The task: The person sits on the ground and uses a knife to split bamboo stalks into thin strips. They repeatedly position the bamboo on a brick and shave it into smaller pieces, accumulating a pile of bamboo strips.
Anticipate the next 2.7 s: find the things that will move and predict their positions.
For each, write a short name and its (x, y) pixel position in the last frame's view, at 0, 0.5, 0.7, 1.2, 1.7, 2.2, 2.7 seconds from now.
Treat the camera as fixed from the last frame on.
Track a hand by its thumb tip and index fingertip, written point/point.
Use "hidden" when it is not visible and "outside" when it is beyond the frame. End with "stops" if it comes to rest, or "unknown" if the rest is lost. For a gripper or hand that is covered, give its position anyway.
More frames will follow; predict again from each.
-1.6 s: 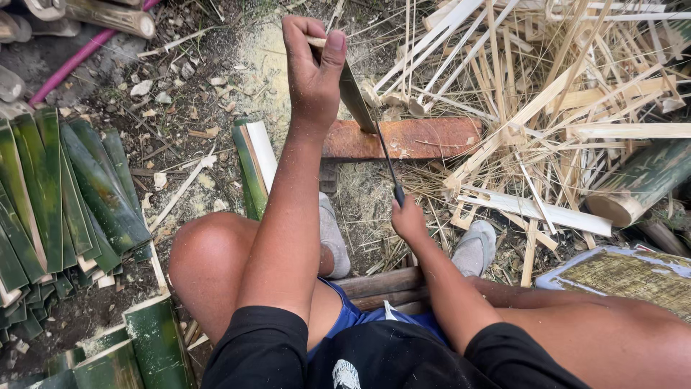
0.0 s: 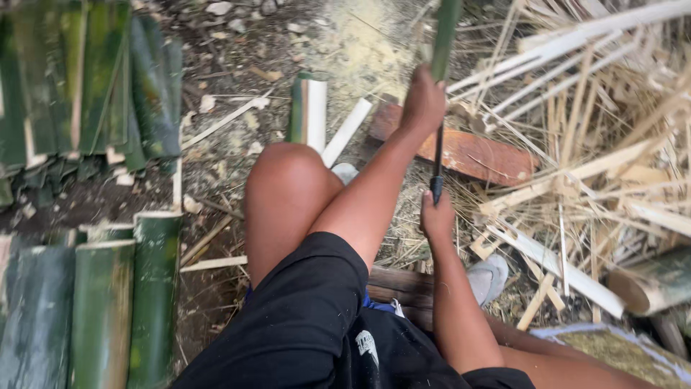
black-handled knife: (438, 151) (358, 111) (333, 120) (365, 131) (401, 125) (470, 162) (488, 138)
green bamboo strip: (444, 45) (237, 7) hidden hidden hidden hidden hidden
pale bamboo strip: (347, 132) (347, 132) (347, 132) (347, 132) (332, 146) (342, 52) (421, 101)
left hand: (439, 83)/(425, 67) (247, 26)/outside (114, 41)/(93, 37) (273, 188)/(266, 175) (321, 190)/(309, 174) (354, 68)/(343, 65) (457, 58)/(461, 7)
right hand: (428, 193)/(433, 199) (365, 176)/(372, 183) (350, 184)/(357, 185) (379, 216)/(385, 214) (410, 221)/(416, 223) (451, 206)/(448, 217) (460, 191)/(460, 198)

